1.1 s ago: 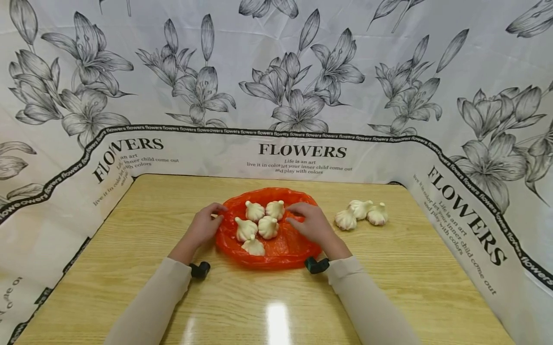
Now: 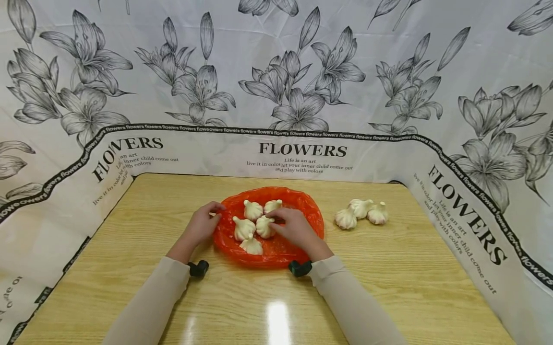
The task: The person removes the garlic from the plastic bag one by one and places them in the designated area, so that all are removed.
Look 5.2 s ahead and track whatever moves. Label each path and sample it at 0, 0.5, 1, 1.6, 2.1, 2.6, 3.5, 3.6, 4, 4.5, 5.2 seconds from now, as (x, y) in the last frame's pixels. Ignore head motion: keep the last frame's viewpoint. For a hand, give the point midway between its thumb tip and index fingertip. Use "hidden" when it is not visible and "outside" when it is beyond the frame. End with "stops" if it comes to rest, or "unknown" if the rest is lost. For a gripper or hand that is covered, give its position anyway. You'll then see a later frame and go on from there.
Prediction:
white garlic bulb: (265, 227) (267, 226) (279, 223) (300, 214) (317, 207) (334, 201) (357, 190) (359, 189) (366, 186) (367, 186) (367, 193)
right hand: (276, 222) (280, 218) (290, 213) (311, 204) (330, 198) (349, 191) (371, 181) (374, 180) (380, 178) (381, 177) (380, 184)

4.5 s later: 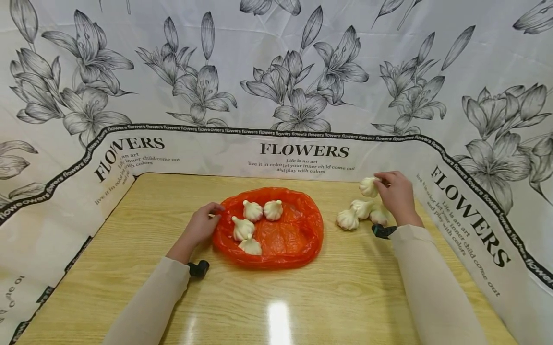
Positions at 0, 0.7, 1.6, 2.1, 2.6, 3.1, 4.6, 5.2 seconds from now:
white garlic bulb: (369, 187) (370, 194) (369, 198) stops
right hand: (383, 178) (383, 184) (382, 189) (377, 184) (362, 180) (345, 184) (294, 201) (287, 202)

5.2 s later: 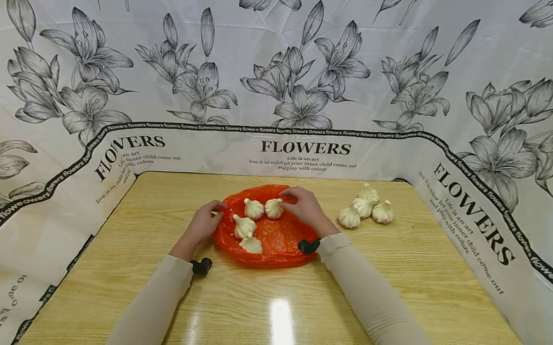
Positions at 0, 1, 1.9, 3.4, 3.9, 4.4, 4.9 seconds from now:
white garlic bulb: (274, 208) (275, 209) (290, 205) (339, 209) (355, 212) (368, 217) (375, 219)
right hand: (288, 200) (288, 200) (304, 194) (356, 195) (372, 199) (385, 204) (390, 207)

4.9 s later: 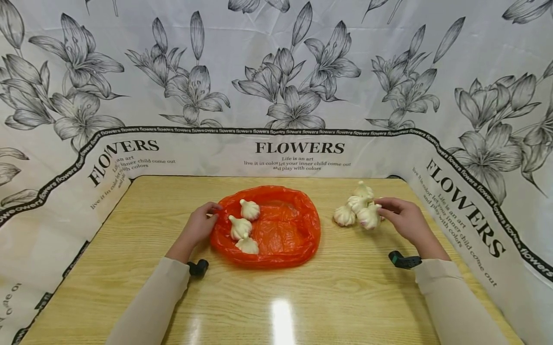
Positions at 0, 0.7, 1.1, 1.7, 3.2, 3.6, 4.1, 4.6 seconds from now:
right hand: (384, 204) (384, 208) (382, 208) (385, 209) (359, 196) (344, 196) (322, 200) (307, 207)

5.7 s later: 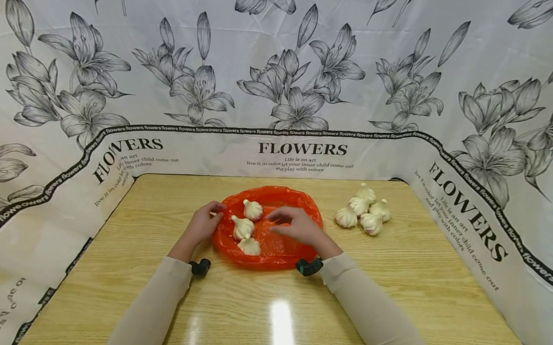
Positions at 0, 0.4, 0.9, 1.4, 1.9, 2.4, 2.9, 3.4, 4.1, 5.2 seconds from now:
white garlic bulb: (250, 247) (250, 247) (250, 247) (250, 247) (250, 247) (257, 240) (267, 228) (280, 213) (300, 198) (324, 190)
right hand: (277, 224) (266, 229) (257, 237) (255, 240) (259, 238) (267, 230) (277, 217) (292, 202) (312, 187) (336, 178)

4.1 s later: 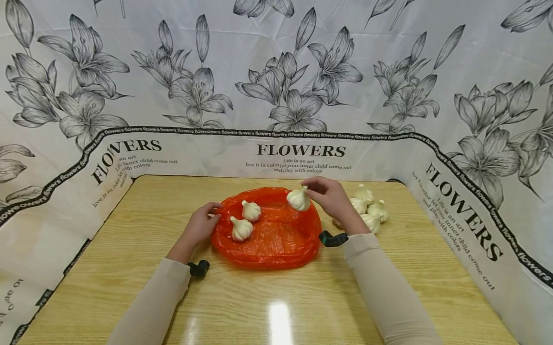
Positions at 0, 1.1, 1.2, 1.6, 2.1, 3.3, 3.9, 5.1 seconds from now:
white garlic bulb: (298, 199) (322, 191) (323, 191) (326, 193) (330, 199) (334, 200) stops
right hand: (311, 188) (334, 179) (335, 179) (337, 183) (340, 187) (344, 189) (341, 185) (309, 188)

